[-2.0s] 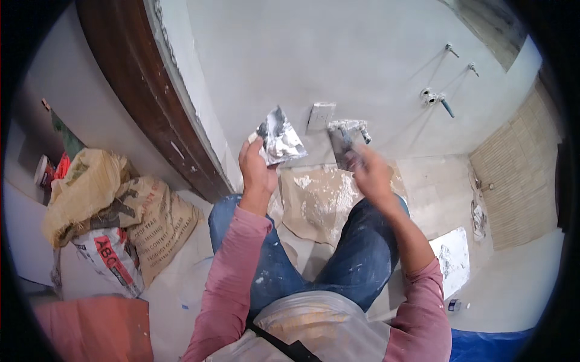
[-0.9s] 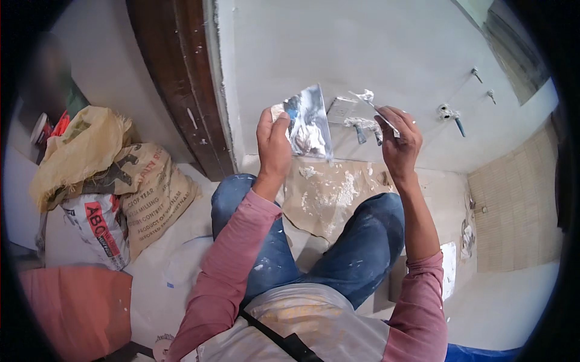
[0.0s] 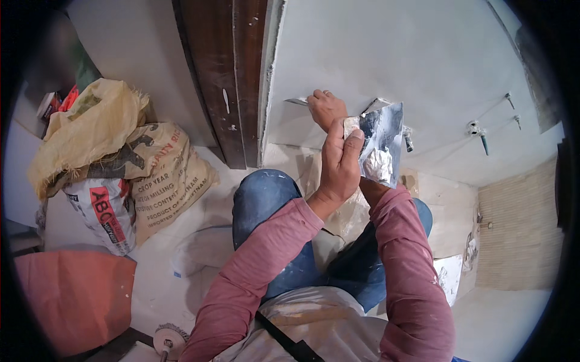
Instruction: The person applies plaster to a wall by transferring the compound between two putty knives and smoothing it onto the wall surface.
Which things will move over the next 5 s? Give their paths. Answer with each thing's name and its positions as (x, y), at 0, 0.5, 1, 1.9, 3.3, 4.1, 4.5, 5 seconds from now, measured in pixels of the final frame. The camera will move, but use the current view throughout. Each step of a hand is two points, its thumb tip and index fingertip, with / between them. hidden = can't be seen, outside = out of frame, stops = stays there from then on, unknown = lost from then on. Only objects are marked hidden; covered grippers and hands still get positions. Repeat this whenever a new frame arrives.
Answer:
darker wide metal putty knife: (300, 101) (313, 112) (320, 79) (321, 75) (310, 114) (378, 64) (324, 113) (340, 100)
left hand: (358, 130)/(362, 128) (365, 132)/(366, 123) (358, 130)/(363, 131) (347, 125)/(354, 120) (358, 125)/(360, 119) (352, 123)/(357, 121) (358, 127)/(361, 115) (360, 127)/(362, 126)
right hand: (312, 104)/(313, 104) (322, 117)/(321, 116) (330, 83)/(337, 83) (331, 82)/(336, 80) (320, 113)/(322, 111) (376, 78)/(379, 72) (333, 120)/(331, 115) (347, 107)/(345, 98)

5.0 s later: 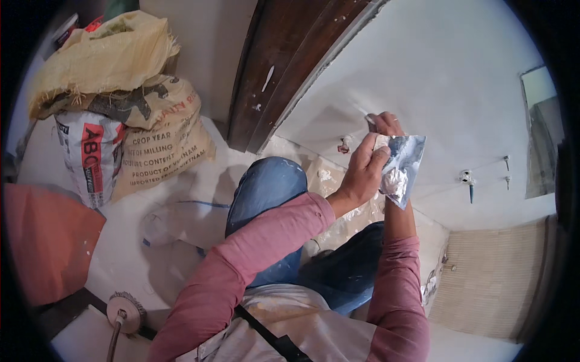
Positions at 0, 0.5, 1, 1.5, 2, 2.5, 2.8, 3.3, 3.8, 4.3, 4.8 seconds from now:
shiny wide metal putty knife: (401, 166) (400, 164) (404, 167) (401, 162) (405, 167) (403, 171) (403, 172) (396, 189) (387, 159) (393, 164) (391, 180)
darker wide metal putty knife: (368, 117) (346, 114) (387, 115) (343, 105) (410, 104) (371, 117) (404, 121) (412, 186) (418, 201) (405, 197) (429, 176)
left hand: (386, 147)/(386, 147) (383, 146)/(387, 142) (390, 150)/(388, 151) (384, 146)/(385, 147) (387, 147)/(388, 147) (389, 152)/(387, 153) (389, 155)/(387, 156) (385, 168)/(388, 166) (376, 143)/(380, 141) (386, 154)/(389, 152) (390, 162)/(390, 163)
right hand: (371, 125)/(373, 116) (356, 128)/(357, 120) (389, 125)/(392, 120) (351, 110)/(354, 109) (407, 112)/(411, 112) (381, 120)/(383, 118) (405, 125)/(409, 125) (421, 167)/(407, 164) (419, 205)/(424, 200) (409, 201)/(414, 197) (428, 183)/(435, 180)

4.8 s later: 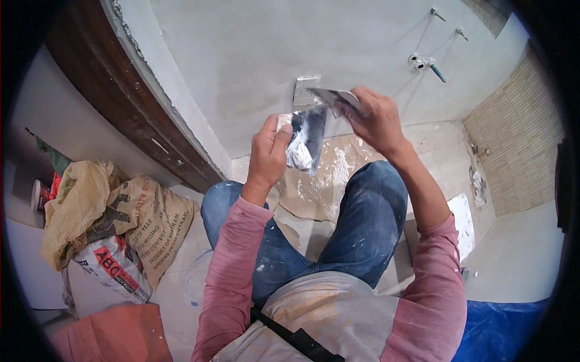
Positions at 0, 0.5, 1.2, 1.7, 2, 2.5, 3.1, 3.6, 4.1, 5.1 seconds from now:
shiny wide metal putty knife: (304, 136) (220, 111) (281, 131) (265, 120) (267, 121) (282, 131) (258, 122) (223, 115) (228, 113) (223, 115)
darker wide metal putty knife: (337, 100) (282, 116) (307, 92) (312, 137) (345, 112) (330, 131) (306, 130) (278, 130) (275, 117) (265, 83)
left hand: (286, 123)/(293, 122) (197, 120)/(201, 114) (264, 116)/(274, 107) (248, 112)/(257, 104) (246, 112)/(252, 106) (261, 115)/(271, 110) (237, 114)/(242, 107) (201, 118)/(205, 109) (205, 116)/(210, 108) (200, 119)/(205, 110)
right hand: (343, 108)/(347, 99) (301, 122)/(292, 120) (307, 91)/(299, 78) (315, 130)/(308, 118) (349, 115)/(351, 104) (348, 144)/(346, 139) (332, 132)/(309, 128) (282, 127)/(280, 124) (277, 117)/(281, 115) (262, 90)/(265, 89)

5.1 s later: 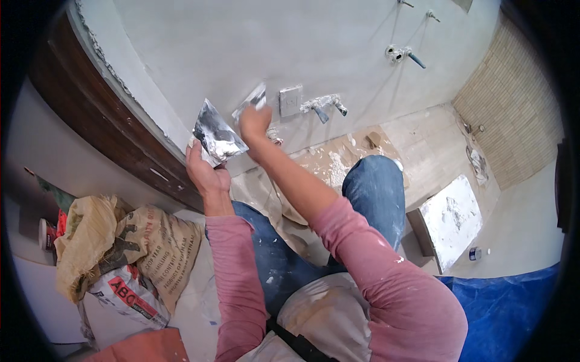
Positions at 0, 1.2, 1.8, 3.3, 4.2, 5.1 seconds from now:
darker wide metal putty knife: (252, 100) (277, 87) (278, 109) (276, 108) (269, 139) (248, 101)
left hand: (195, 143)/(198, 133) (206, 131)/(208, 121) (196, 140)/(199, 129) (196, 139)/(197, 131) (191, 142)/(193, 133) (186, 146)/(186, 135)
right hand: (250, 107)/(253, 105) (260, 91)/(269, 93) (271, 128)/(283, 112) (267, 120)/(284, 105) (268, 136)/(272, 133) (242, 105)/(246, 100)

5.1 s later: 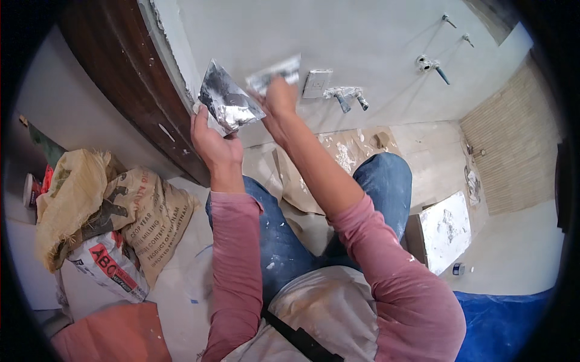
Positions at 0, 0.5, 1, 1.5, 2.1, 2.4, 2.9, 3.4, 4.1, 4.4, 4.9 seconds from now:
shiny wide metal putty knife: (227, 100) (228, 102) (246, 90) (222, 104) (226, 99) (236, 102) (293, 115) (302, 121) (316, 135) (331, 155) (345, 173)
darker wide metal putty knife: (275, 75) (274, 108) (316, 41) (275, 124) (260, 41) (315, 72) (339, 132) (360, 116) (406, 108) (416, 122) (414, 128)
left hand: (204, 107)/(206, 96) (203, 109)/(205, 99) (217, 97)/(219, 88) (199, 112)/(199, 103) (202, 106)/(203, 96) (213, 109)/(215, 101) (270, 115)/(273, 109) (283, 111)/(290, 105) (301, 123)/(311, 116) (320, 139)/(330, 135) (340, 152)/(344, 149)
right hand: (269, 78)/(273, 73) (281, 100)/(279, 98) (269, 47)/(277, 51) (275, 119)/(274, 118) (248, 46)/(257, 43) (322, 68)/(311, 65) (338, 140)/(333, 112) (370, 113)/(359, 112) (420, 110)/(409, 104) (439, 135)/(424, 119) (434, 139)/(420, 122)

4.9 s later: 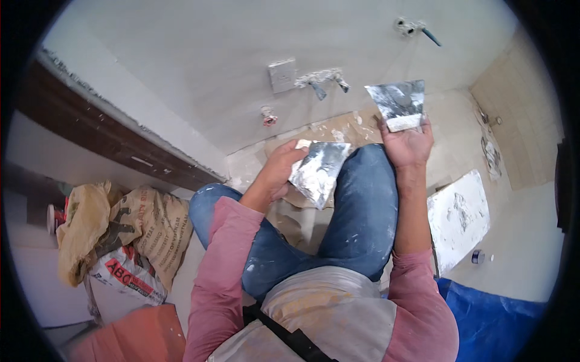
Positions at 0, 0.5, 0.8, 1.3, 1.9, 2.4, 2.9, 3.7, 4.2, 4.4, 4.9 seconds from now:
shiny wide metal putty knife: (318, 169) (314, 158) (303, 150) (271, 137) (274, 148) (278, 145) (267, 143) (214, 127) (242, 118) (227, 118) (202, 123)
darker wide metal putty knife: (399, 104) (403, 104) (403, 104) (318, 128) (295, 142) (295, 154) (326, 64) (264, 79) (266, 125) (304, 96) (256, 129)
left hand: (308, 148)/(315, 143) (298, 138)/(306, 134) (285, 133)/(294, 126) (251, 123)/(260, 115) (263, 131)/(273, 126) (261, 131)/(270, 126) (243, 130)/(256, 114) (196, 138)/(199, 126) (218, 132)/(223, 124) (207, 131)/(214, 123) (182, 133)/(188, 125)
right hand: (425, 114)/(406, 96) (425, 114)/(410, 97) (426, 114)/(410, 97) (341, 144)/(326, 127) (320, 171)/(300, 159) (312, 180)/(296, 170) (361, 50)/(330, 48) (275, 75)/(269, 84) (296, 133)/(273, 119) (314, 112)/(302, 100) (266, 132)/(262, 120)

